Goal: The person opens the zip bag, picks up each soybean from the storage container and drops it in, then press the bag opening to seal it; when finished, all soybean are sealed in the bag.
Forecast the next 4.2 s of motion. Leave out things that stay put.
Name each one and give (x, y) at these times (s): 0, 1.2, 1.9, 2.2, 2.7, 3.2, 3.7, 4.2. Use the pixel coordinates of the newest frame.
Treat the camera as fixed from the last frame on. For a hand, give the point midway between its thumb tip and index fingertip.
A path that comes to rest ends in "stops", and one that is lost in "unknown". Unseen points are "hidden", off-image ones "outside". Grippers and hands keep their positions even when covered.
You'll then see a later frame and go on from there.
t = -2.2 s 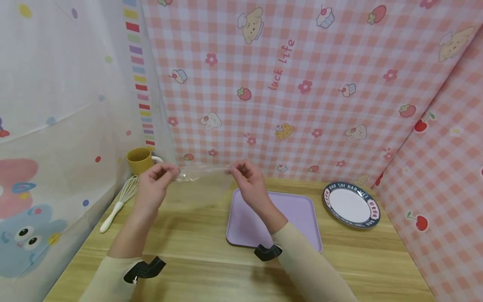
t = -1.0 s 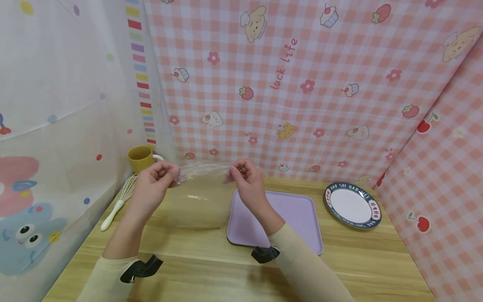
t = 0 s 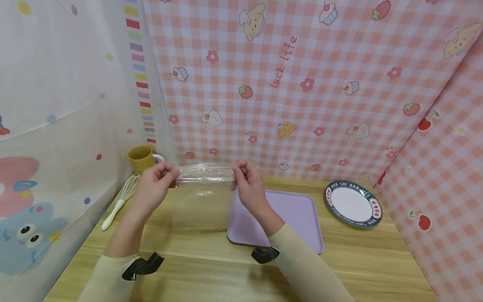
clear plastic zip bag with soybeans: (203, 198) (206, 203) (205, 204) (205, 205) (206, 207) (205, 208) stops
left hand: (182, 171) (191, 186) (191, 185) (199, 186) (204, 186) (209, 185) stops
right hand: (233, 168) (227, 173) (225, 176) (223, 178) (221, 179) (219, 181) (217, 184) (215, 185)

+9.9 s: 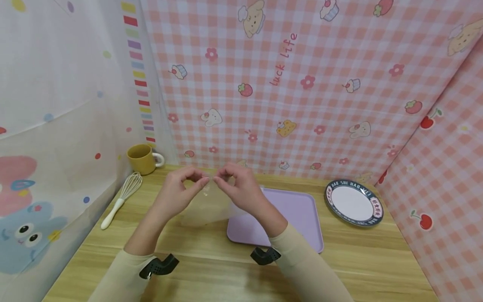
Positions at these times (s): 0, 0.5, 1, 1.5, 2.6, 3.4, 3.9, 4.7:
left hand: (209, 179) (209, 179) (208, 178) (207, 177) (208, 179) (200, 177) (197, 174) (185, 169)
right hand: (215, 178) (214, 180) (214, 180) (216, 180) (219, 181) (228, 180) (233, 177) (236, 176)

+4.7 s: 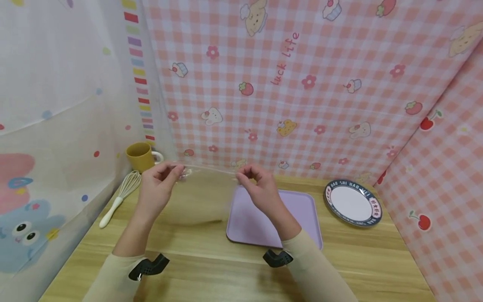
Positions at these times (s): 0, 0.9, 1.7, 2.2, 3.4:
left hand: (185, 168) (176, 162) (184, 160) (187, 165) (188, 164)
right hand: (236, 175) (222, 170) (226, 164) (225, 171) (228, 171)

